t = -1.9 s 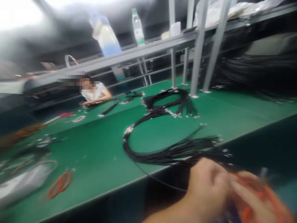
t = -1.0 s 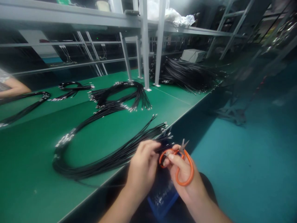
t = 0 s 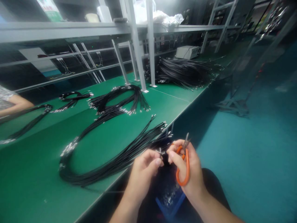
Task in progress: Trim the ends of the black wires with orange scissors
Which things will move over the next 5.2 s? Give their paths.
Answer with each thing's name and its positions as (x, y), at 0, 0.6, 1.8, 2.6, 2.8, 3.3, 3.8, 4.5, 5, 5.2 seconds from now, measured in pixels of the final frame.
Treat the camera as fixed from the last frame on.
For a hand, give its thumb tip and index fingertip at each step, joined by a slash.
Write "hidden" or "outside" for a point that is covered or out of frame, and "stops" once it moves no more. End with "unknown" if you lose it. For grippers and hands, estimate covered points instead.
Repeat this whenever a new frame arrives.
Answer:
orange-handled scissors: (184, 160) (175, 163) (178, 182) (178, 182) (179, 182) (195, 166) (203, 163) (204, 159) (197, 156) (194, 158)
black wire: (108, 190) (107, 190) (112, 184) (113, 182) (114, 181) (107, 190) (107, 190) hidden hidden hidden
black wire: hidden hidden hidden hidden hidden hidden (109, 170) (134, 164) (133, 166) (131, 166)
left hand: (162, 159)/(162, 163) (160, 157)/(160, 161) (162, 157)/(162, 157) (161, 157)/(162, 158) (160, 157)/(161, 157) (151, 160)/(152, 160) (137, 154)/(140, 150) (181, 157)/(180, 162) (176, 160)/(180, 160) (176, 158)/(178, 161)
right hand: (169, 150)/(174, 146) (169, 157)/(167, 150) (160, 171)/(168, 171) (161, 171)/(169, 172) (161, 176)/(169, 175) (180, 157)/(186, 153) (188, 152)/(191, 146) (189, 150)/(194, 144) (185, 149)/(188, 143) (181, 151)/(184, 145)

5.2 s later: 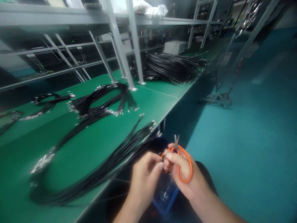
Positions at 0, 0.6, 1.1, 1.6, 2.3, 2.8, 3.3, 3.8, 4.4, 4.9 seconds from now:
orange-handled scissors: (181, 160) (175, 164) (175, 163) (174, 163) (174, 164) (173, 161) (174, 159) (171, 165) (171, 159) (168, 169)
black wire: (112, 180) (103, 185) (105, 185) (104, 186) (103, 186) (102, 184) (101, 186) (98, 186) stops
left hand: (163, 162)/(165, 165) (152, 153)/(154, 161) (155, 155)/(155, 157) (157, 155)/(156, 158) (154, 155)/(155, 156) (158, 165)/(155, 159) (156, 162)/(154, 165) (153, 162)/(151, 167) (154, 164)/(153, 168) (155, 163)/(153, 168)
right hand: (168, 154)/(171, 147) (160, 156)/(165, 150) (161, 155)/(166, 150) (160, 155)/(165, 150) (160, 158)/(165, 151) (159, 155)/(165, 148) (159, 147)/(164, 143) (156, 154)/(165, 148) (155, 151)/(162, 145) (158, 157)/(160, 155)

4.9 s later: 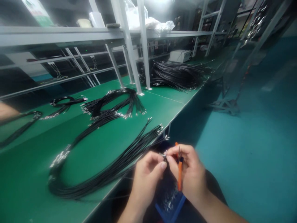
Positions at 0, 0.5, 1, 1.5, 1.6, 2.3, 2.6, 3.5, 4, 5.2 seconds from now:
orange-handled scissors: (180, 167) (176, 166) (176, 165) (179, 183) (180, 182) (184, 180) (182, 181) (180, 183) (191, 177) (196, 173)
black wire: (116, 178) (115, 177) (113, 196) (111, 197) (113, 196) (114, 195) (113, 195) (114, 194) (114, 195) (118, 196)
left hand: (166, 161)/(164, 166) (154, 156)/(160, 150) (163, 160)/(164, 162) (157, 156)/(159, 157) (159, 158)/(161, 159) (161, 158)/(162, 159) (160, 158)/(160, 158) (161, 158)/(162, 159) (164, 159)/(166, 159) (181, 174)/(181, 177)
right hand: (169, 156)/(172, 153) (171, 160)/(170, 154) (169, 159)/(171, 154) (165, 172)/(166, 172) (168, 167)/(169, 170) (171, 167)/(174, 176) (170, 171)/(173, 177) (165, 171)/(170, 175) (178, 166)/(179, 166) (182, 163)/(183, 160)

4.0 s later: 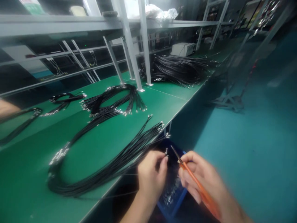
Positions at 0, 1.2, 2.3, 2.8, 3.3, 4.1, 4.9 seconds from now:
orange-handled scissors: (194, 180) (199, 175) (196, 162) (191, 163) (186, 164) (180, 165) (180, 164)
black wire: (111, 196) (117, 195) hidden hidden hidden hidden hidden
black wire: hidden hidden (118, 191) (105, 219) (107, 213) (102, 204) (102, 205)
left hand: (164, 158)/(167, 159) (182, 174)/(182, 176) (170, 163)/(172, 168) (177, 172)/(177, 173) (174, 168)/(175, 169) (166, 157)/(165, 160) (163, 157)/(162, 164)
right hand: (180, 168)/(181, 167) (184, 165)/(184, 161) (181, 155)/(189, 148) unknown

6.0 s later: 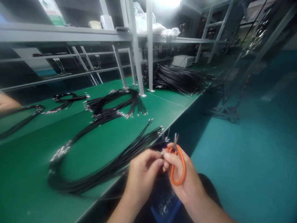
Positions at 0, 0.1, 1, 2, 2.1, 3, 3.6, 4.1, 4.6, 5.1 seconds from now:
orange-handled scissors: (177, 160) (180, 159) (173, 168) (177, 185) (177, 184) (179, 186) (176, 190) (179, 164) (174, 176) (185, 177)
black wire: (104, 198) (104, 199) (102, 200) (104, 195) (105, 194) (108, 189) (110, 190) (115, 192) (110, 194) (104, 195)
left hand: (161, 159)/(163, 163) (161, 159)/(161, 164) (161, 160)/(158, 165) (156, 158)/(156, 158) (158, 159)/(158, 160) (157, 159)/(158, 159) (157, 158)/(158, 158) (163, 161)/(165, 164) (161, 159)/(160, 162) (159, 161)/(158, 163)
right hand: (165, 153)/(170, 147) (166, 150)/(172, 144) (161, 156)/(165, 151) (161, 176)/(166, 174) (159, 173)/(164, 173) (162, 176)/(168, 177) (162, 181)/(168, 178) (168, 157)/(178, 149) (166, 168)/(171, 160) (174, 184)/(171, 174)

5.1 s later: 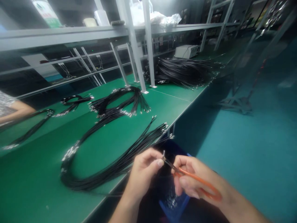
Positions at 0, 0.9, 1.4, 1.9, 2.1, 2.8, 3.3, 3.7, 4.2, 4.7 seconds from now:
orange-handled scissors: (191, 177) (195, 160) (204, 155) (194, 159) (194, 159) (190, 159) (184, 164) (185, 163) stops
black wire: (109, 195) (115, 192) (115, 192) hidden hidden hidden hidden hidden hidden hidden
black wire: hidden hidden (118, 174) (128, 170) (128, 173) (126, 176) (123, 176) stops
left hand: (163, 160)/(162, 162) (155, 161)/(156, 160) (148, 155)/(152, 150) (181, 161)/(175, 163) (178, 161)/(178, 164) (174, 164)/(177, 168) (171, 156)/(172, 161) (166, 154)/(168, 159) (170, 156)/(168, 159) (164, 153)/(165, 158)
right hand: (179, 184)/(176, 174) (179, 154)/(186, 147) (189, 148)/(196, 142) (181, 154)/(189, 144) (181, 151)/(189, 143) (178, 152)/(185, 146) (172, 157)/(178, 150) (173, 157)/(177, 150) stops

